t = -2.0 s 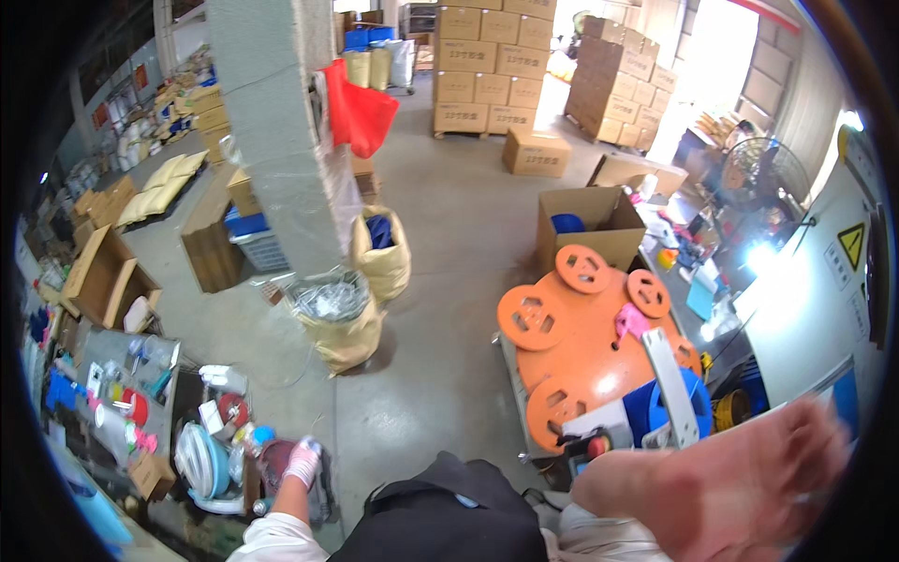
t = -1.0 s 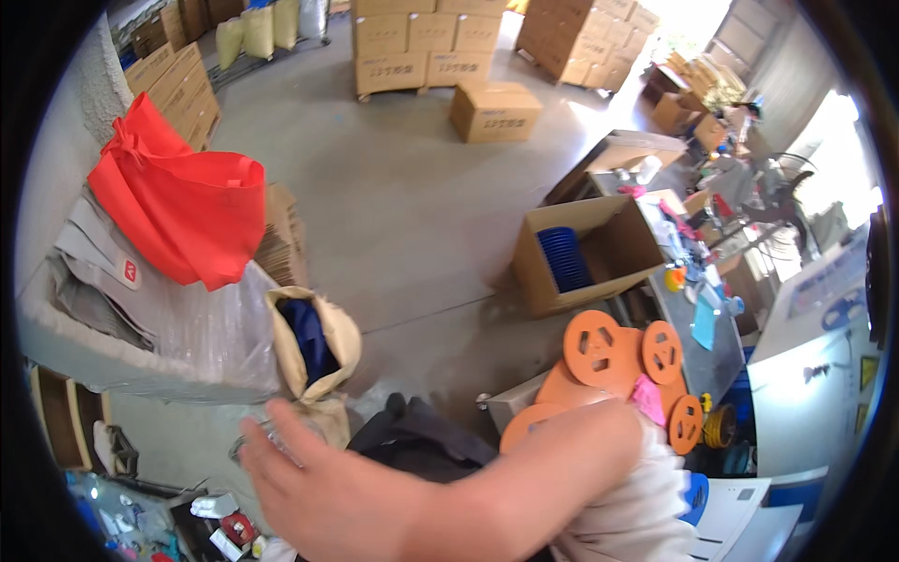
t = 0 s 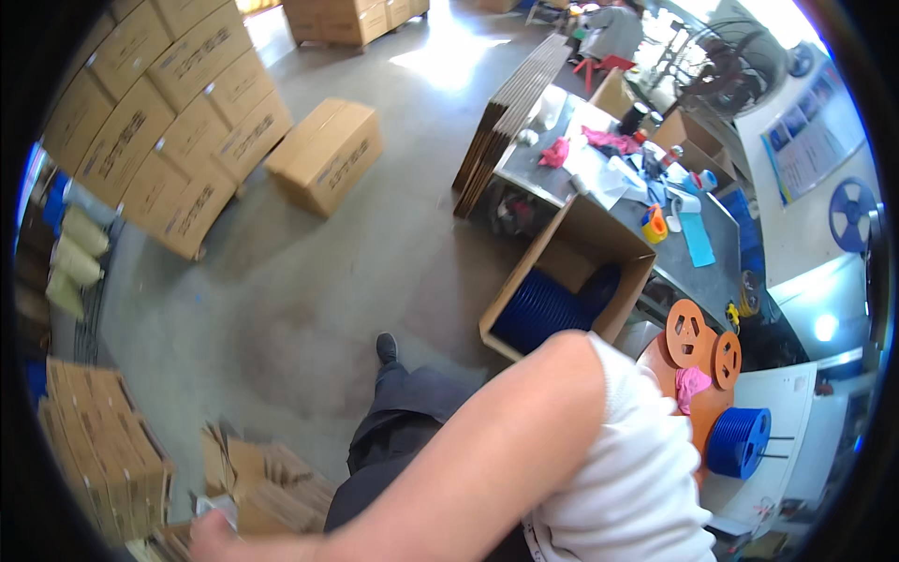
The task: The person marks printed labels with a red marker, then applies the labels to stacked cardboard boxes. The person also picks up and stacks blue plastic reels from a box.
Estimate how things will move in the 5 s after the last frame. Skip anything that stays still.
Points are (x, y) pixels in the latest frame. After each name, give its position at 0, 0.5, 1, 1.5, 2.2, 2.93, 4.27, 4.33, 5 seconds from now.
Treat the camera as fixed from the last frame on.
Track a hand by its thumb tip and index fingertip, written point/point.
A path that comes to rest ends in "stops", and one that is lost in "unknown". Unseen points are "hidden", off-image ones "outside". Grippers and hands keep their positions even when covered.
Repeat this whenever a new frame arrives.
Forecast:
left hand: (351, 465)/(352, 469) (292, 250)/(294, 249) (355, 263)/(357, 262) (469, 144)/(466, 151) (513, 124)/(517, 125) (523, 126)/(526, 124) (532, 128)/(537, 124) stops
right hand: outside (401, 318)/(410, 312) (452, 223)/(448, 224) (500, 193)/(494, 192) (521, 156)/(517, 153) (534, 185)/(533, 188) (543, 183)/(532, 190) (542, 177)/(530, 186) (520, 175)/(519, 180)

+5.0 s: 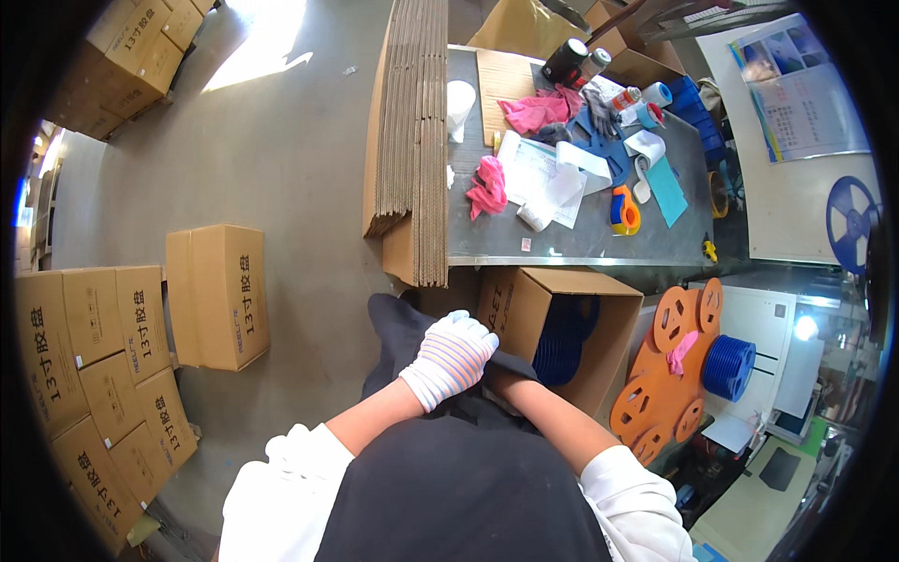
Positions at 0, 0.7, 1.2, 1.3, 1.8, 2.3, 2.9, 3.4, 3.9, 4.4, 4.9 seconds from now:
red marker with black end: hidden hidden (486, 364) (524, 356) (535, 331) (543, 218) (546, 227) (567, 200) (530, 234) (557, 215) (545, 207)
strip of printed labels: (535, 214) (535, 214) (535, 214) (535, 214) (535, 214) (534, 213) (529, 219) (542, 207) (512, 237) (520, 230) (524, 224)
left hand: (480, 352)/(483, 348) (472, 333)/(476, 326) (479, 337)/(484, 324) (467, 295)/(472, 288) (501, 265)/(501, 259) (508, 228)/(497, 211) (516, 236)/(509, 221) (517, 227)/(517, 246) (493, 243)/(479, 247) (503, 242)/(508, 224) (519, 218)/(524, 208)
right hand: (476, 360)/(472, 349) (477, 377)/(463, 362) (473, 374)/(470, 361) (505, 363)/(493, 354) (539, 335)/(520, 338) (543, 211)/(536, 216) (551, 222)/(534, 217) (570, 197)/(556, 195) (532, 229)/(520, 225) (560, 206)/(553, 207) (541, 203)/(543, 204)

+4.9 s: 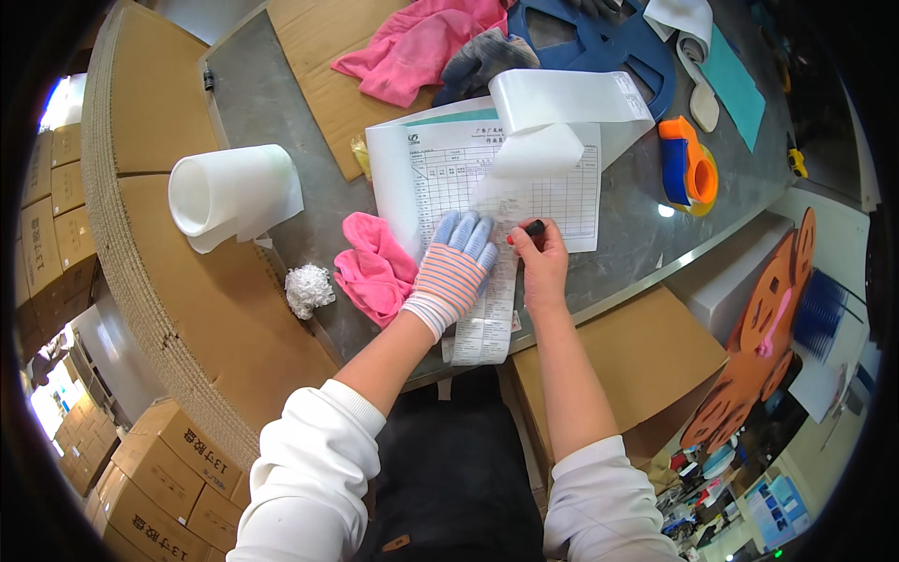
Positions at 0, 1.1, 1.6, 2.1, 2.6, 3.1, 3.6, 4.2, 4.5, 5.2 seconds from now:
red marker with black end: (525, 233) (503, 260) (511, 238) (513, 234) (511, 236) (510, 237) (513, 234) (507, 226) (508, 225) (533, 189)
strip of printed labels: (492, 292) (492, 277) (494, 277) (495, 275) (496, 278) (496, 276) (498, 269) (496, 272) (490, 278) (486, 274)
blank white label backing paper: (567, 101) (573, 98) (570, 100) (581, 124) (580, 101) (584, 99) (615, 98) (622, 142) stops
left hand: (482, 272)/(487, 244) (485, 262)/(487, 241) (497, 235)/(495, 212) (498, 236)/(497, 214) (499, 237)/(495, 214) (494, 240)/(492, 218) (499, 233)/(499, 211) (492, 227)/(489, 209) (494, 225)/(490, 208) (490, 229)/(477, 217)
right hand: (515, 229)/(520, 224) (509, 169)/(503, 173) (502, 171)/(497, 171) (503, 171)/(499, 170) (492, 168)/(482, 168) (501, 176)/(497, 172) (561, 112)/(559, 111) (510, 255)/(518, 224) (492, 228)/(501, 219) (530, 194)/(536, 182)

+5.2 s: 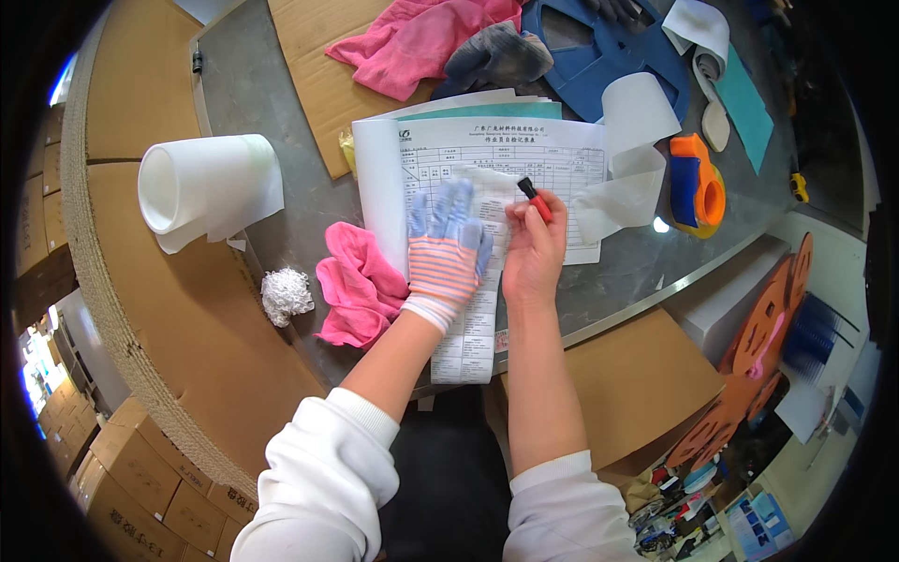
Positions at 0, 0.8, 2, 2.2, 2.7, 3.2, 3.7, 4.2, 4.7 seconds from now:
red marker with black end: (535, 200) (494, 202) (522, 214) (499, 214) (488, 213) (457, 216) (477, 218) (463, 241) (496, 242)
strip of printed labels: (479, 289) (471, 265) stops
left hand: (485, 240)/(473, 226) (467, 244)/(462, 227) (457, 275)/(450, 269) (458, 277)/(452, 269) (460, 277)/(453, 268) (458, 277)/(456, 260) (453, 273)/(449, 262) stops
right hand: (532, 205)/(539, 192) (477, 206)/(492, 193) (508, 216)/(520, 206) (490, 223)/(500, 209) (481, 222)/(484, 208) (452, 226)/(455, 210) (471, 227)/(477, 211) (458, 249)/(459, 234) (490, 248)/(496, 237)

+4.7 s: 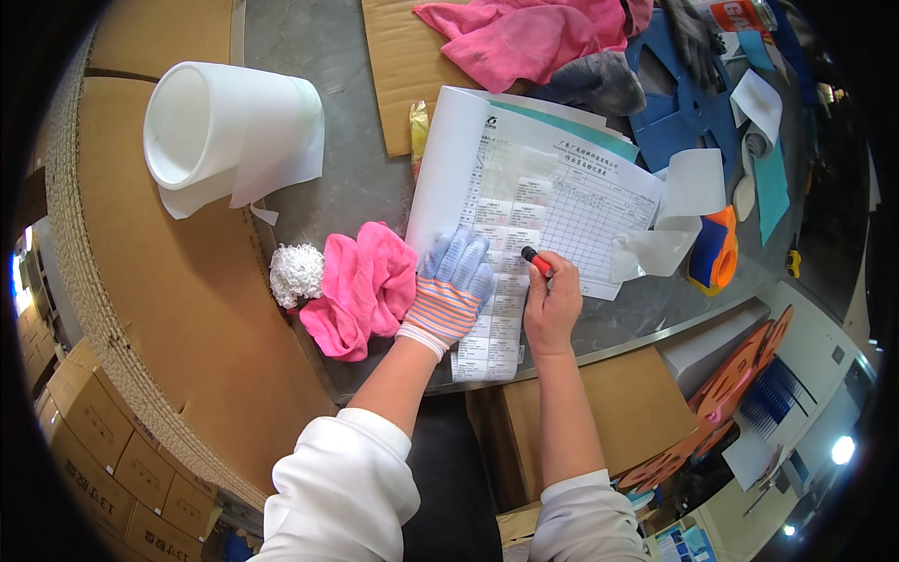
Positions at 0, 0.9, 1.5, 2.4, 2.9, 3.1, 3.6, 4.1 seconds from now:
red marker with black end: (537, 261) (552, 249) (520, 236) (558, 239) (553, 234) (550, 264) (540, 256) (516, 255)
strip of printed labels: (503, 270) (499, 261) (508, 237) (516, 233) stops
left hand: (486, 280)/(483, 272) (472, 313)/(469, 304) (484, 288)/(484, 278) (487, 287)/(483, 279) (487, 285)/(484, 274) stops
right hand: (530, 265)/(538, 256) (547, 252)/(557, 244) (510, 242)/(522, 229) (551, 245)/(559, 233) (545, 241)/(554, 231) (543, 269)/(551, 258) (534, 260)/(543, 250) (510, 261)/(519, 248)

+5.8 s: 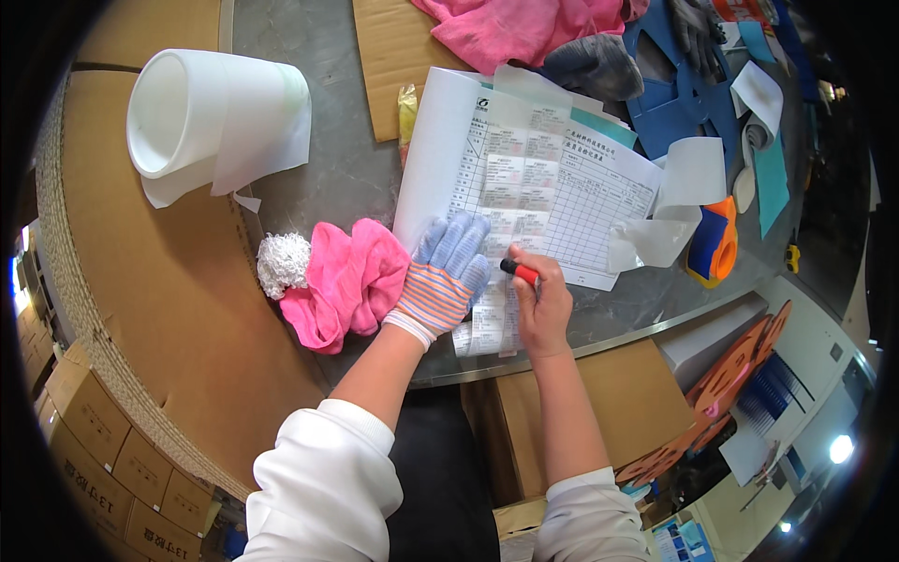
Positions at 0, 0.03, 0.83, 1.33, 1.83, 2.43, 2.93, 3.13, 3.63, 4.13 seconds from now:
red marker with black end: (520, 271) (522, 265) (549, 226) (565, 235) (546, 254) (513, 257) (507, 248) (516, 284) (528, 232) (520, 223)
strip of printed labels: (515, 221) (519, 216) (519, 201) (520, 203) (518, 199) (521, 198) (520, 196) (525, 197) (534, 176) (529, 175)
right hand: (511, 272)/(522, 255) (512, 266)/(523, 249) (540, 231)/(552, 223) (552, 238)/(563, 228) (537, 258)/(546, 246) (508, 265)/(516, 249) (506, 254)/(512, 239) (506, 289)/(518, 274) (518, 238)/(529, 222) (514, 232)/(521, 213)

